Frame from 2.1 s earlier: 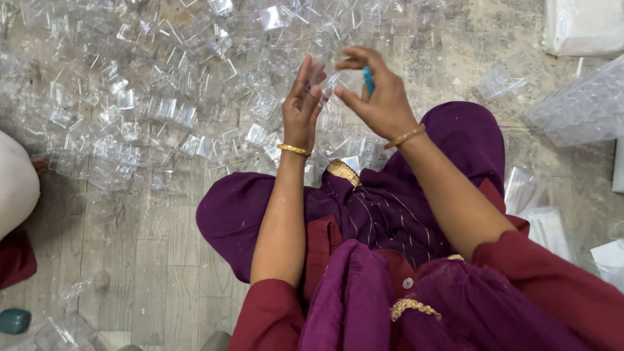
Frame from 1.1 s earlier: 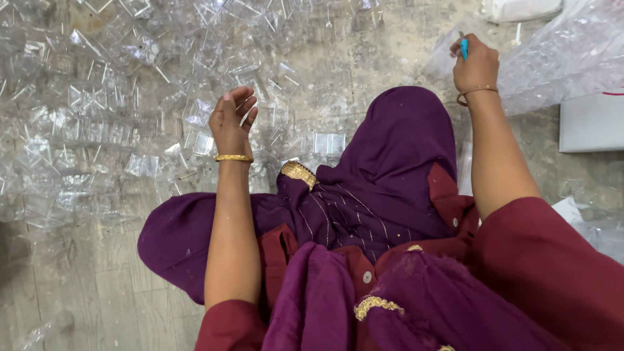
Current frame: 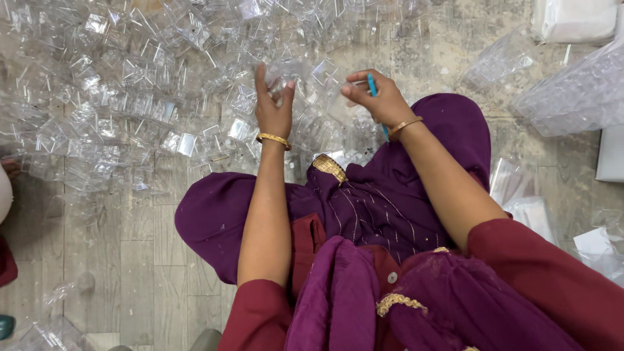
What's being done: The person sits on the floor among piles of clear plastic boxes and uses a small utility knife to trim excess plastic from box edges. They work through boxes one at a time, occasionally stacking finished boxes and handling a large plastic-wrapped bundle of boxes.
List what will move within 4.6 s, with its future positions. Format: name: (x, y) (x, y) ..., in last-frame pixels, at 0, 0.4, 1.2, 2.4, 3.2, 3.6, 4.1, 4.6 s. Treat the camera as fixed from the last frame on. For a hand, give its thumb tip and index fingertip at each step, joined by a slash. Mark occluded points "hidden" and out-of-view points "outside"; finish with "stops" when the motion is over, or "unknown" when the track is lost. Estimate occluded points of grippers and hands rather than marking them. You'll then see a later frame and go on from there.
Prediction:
blue utility knife: (376, 99) (365, 107) (350, 98) (362, 92) (348, 84) (366, 110) (534, 51) (480, 53)
clear plastic box: (283, 82) (328, 78) (323, 90) (316, 87) (308, 95) (312, 99) (518, 40) (521, 51)
left hand: (291, 81)/(261, 65) (319, 86)/(326, 82) (300, 85)/(316, 71) (292, 72)/(296, 61) (296, 77)/(322, 91) (295, 78)/(316, 93) (290, 85)/(298, 96) (279, 83)/(289, 100)
right hand: (345, 91)/(349, 80) (349, 81)/(340, 68) (316, 119)/(334, 71) (323, 113)/(337, 65) (344, 88)/(342, 85) (341, 125)/(343, 103) (532, 60)/(529, 37) (474, 57)/(480, 36)

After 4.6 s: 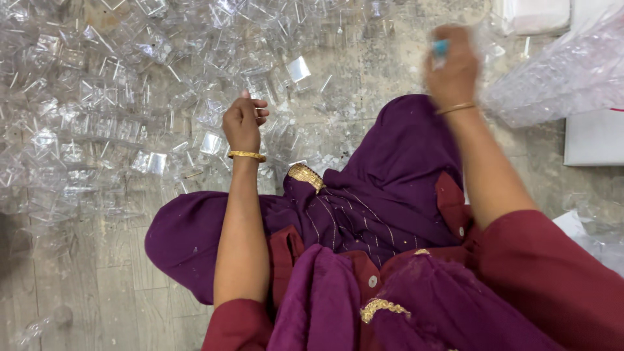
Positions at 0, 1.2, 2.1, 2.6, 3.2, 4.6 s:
blue utility knife: (440, 50) (332, 103) (326, 116) (321, 117) (326, 118) (403, 93)
clear plastic box: hidden (288, 111) (285, 109) (295, 112) (278, 112) (376, 86)
left hand: (244, 93)/(257, 109) (286, 119)/(278, 111) (278, 108)/(270, 97) (290, 109)/(293, 101) (253, 92)/(273, 96) (278, 111)/(285, 103)
right hand: (435, 53)/(437, 33) (308, 110)/(312, 98) (302, 120)/(307, 101) (312, 122)/(304, 114) (308, 123)/(300, 117) (394, 100)/(384, 93)

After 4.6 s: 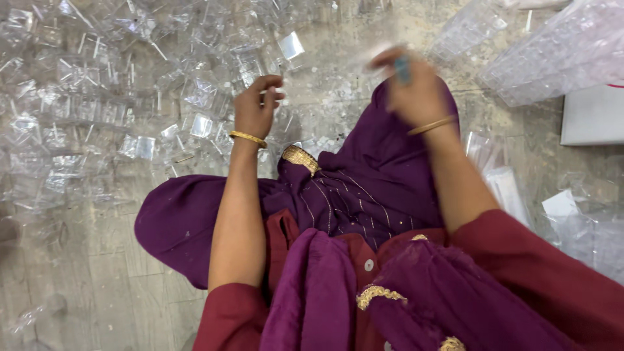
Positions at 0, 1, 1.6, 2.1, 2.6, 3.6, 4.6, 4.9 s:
blue utility knife: (402, 68) (336, 98) (343, 116) (339, 113) (335, 113) (344, 105) (328, 80) (334, 74)
clear plastic box: (373, 60) outside stops
clear plastic box: hidden hidden (293, 104) (298, 94) (301, 88) (305, 96) (291, 88) (300, 81)
left hand: (272, 89)/(279, 80) (205, 90)/(169, 68) (299, 124)/(286, 79) (291, 97)/(281, 77) (292, 90)/(292, 90) (274, 81)/(285, 79) (274, 81)/(274, 85) (271, 76)/(288, 79)
right hand: (392, 76)/(381, 68) (330, 101)/(338, 95) (340, 81)/(307, 96) (325, 95)/(304, 90) (330, 91)/(301, 90) (324, 104)/(312, 81) (300, 86)/(308, 76) (305, 99)/(315, 55)

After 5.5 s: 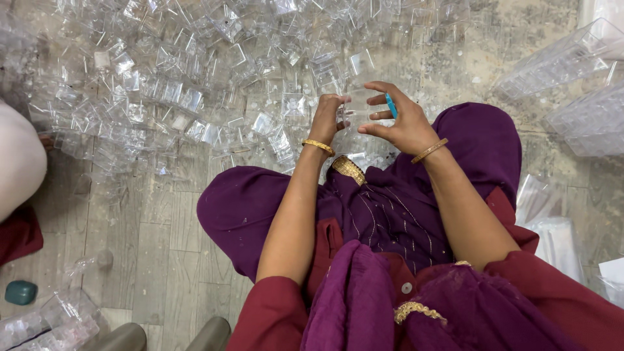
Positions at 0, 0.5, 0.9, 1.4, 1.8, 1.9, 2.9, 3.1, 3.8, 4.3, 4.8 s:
blue utility knife: (391, 105) (390, 95) (393, 93) (401, 103) (383, 121) (383, 119) (340, 159) (369, 127) (377, 96) (381, 97) (380, 87)
clear plastic box: (355, 110) (351, 102) (352, 110) (350, 103) (351, 108) (339, 98) (323, 103) (326, 105) (330, 106) (339, 102) (336, 98)
left hand: (338, 99)/(340, 100) (329, 84)/(340, 98) (336, 91)/(348, 104) (334, 92)/(341, 97) (344, 90)/(349, 98) (342, 90)/(348, 98) (331, 93)/(334, 98) (327, 99)/(332, 99) (339, 94)/(338, 108) (328, 86)/(328, 97) (321, 81)/(336, 83)
right hand: (359, 132)/(368, 85) (359, 104)/(371, 88) (360, 102)/(375, 92) (380, 90)/(370, 81) (359, 117)/(360, 105) (358, 113)/(361, 103) (341, 156)/(342, 152) (360, 132)/(358, 134) (352, 121)/(391, 114) (366, 97)/(373, 104) (359, 91)/(363, 88)

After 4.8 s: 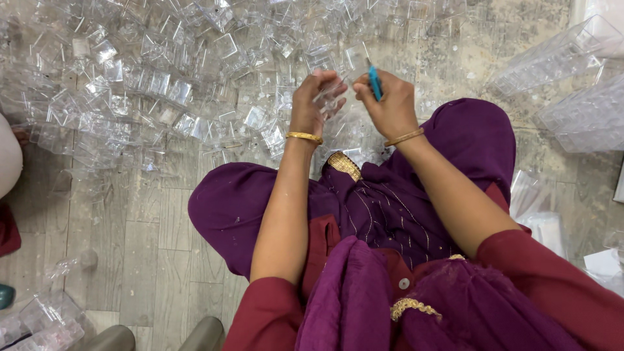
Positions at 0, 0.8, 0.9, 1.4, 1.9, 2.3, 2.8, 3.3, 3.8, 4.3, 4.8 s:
blue utility knife: (374, 82) (344, 147) (365, 120) (370, 89) (365, 106) (360, 114) (356, 120) (596, 69) (584, 55) (331, 111) (379, 96)
clear plastic box: (330, 93) (307, 94) (310, 93) (317, 89) (317, 88) (317, 88) (335, 101) (581, 51) (578, 50) (613, 28) (613, 28)
left hand: (315, 75)/(330, 77) (290, 77)/(298, 81) (295, 75)/(303, 77) (300, 69)/(315, 71) (297, 70)/(310, 70) (293, 73)/(310, 73) (312, 74)/(322, 74) (301, 76)/(298, 59) (285, 75)/(283, 59) (283, 77)/(282, 64) (339, 121)/(332, 89)
right hand: (354, 85)/(358, 83) (339, 138)/(344, 136) (347, 123)/(348, 124) (357, 89)/(356, 74) (358, 101)/(354, 105) (349, 114)/(347, 117) (344, 120)/(343, 104) (592, 60)/(587, 59) (574, 44)/(585, 31) (311, 119)/(324, 84) (348, 108)/(365, 86)

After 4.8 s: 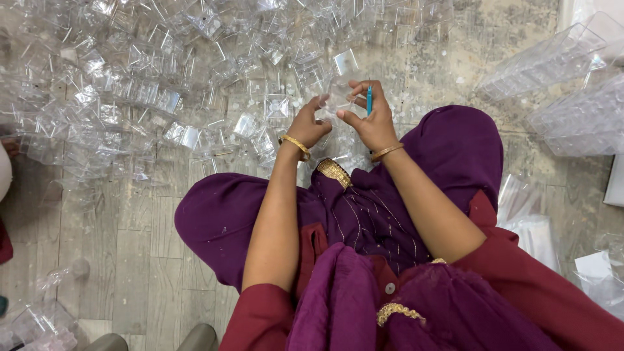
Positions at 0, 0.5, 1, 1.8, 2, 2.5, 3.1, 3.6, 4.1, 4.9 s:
blue utility knife: (370, 100) (365, 109) (355, 125) (384, 92) (362, 99) (336, 133) (367, 96) (363, 104) (346, 131) (616, 54)
clear plastic box: (336, 99) (315, 101) (312, 102) (335, 94) (309, 91) (308, 92) (328, 82) (313, 93) (311, 95) (597, 47)
left hand: (331, 125)/(324, 93) (321, 105)/(324, 93) (319, 106)/(322, 92) (327, 104)/(325, 91) (315, 93)/(307, 83) (313, 89)/(303, 83) (319, 97)/(312, 68) (324, 95)/(307, 85) (318, 95)/(303, 85) (326, 115)/(316, 65)
right hand: (338, 113)/(355, 91) (357, 110)/(358, 93) (347, 127)/(347, 117) (365, 77)/(359, 84) (360, 100)/(354, 96) (332, 125)/(328, 125) (348, 99)/(347, 90) (355, 104)/(354, 97) (339, 126)/(338, 120) (617, 71)/(614, 47)

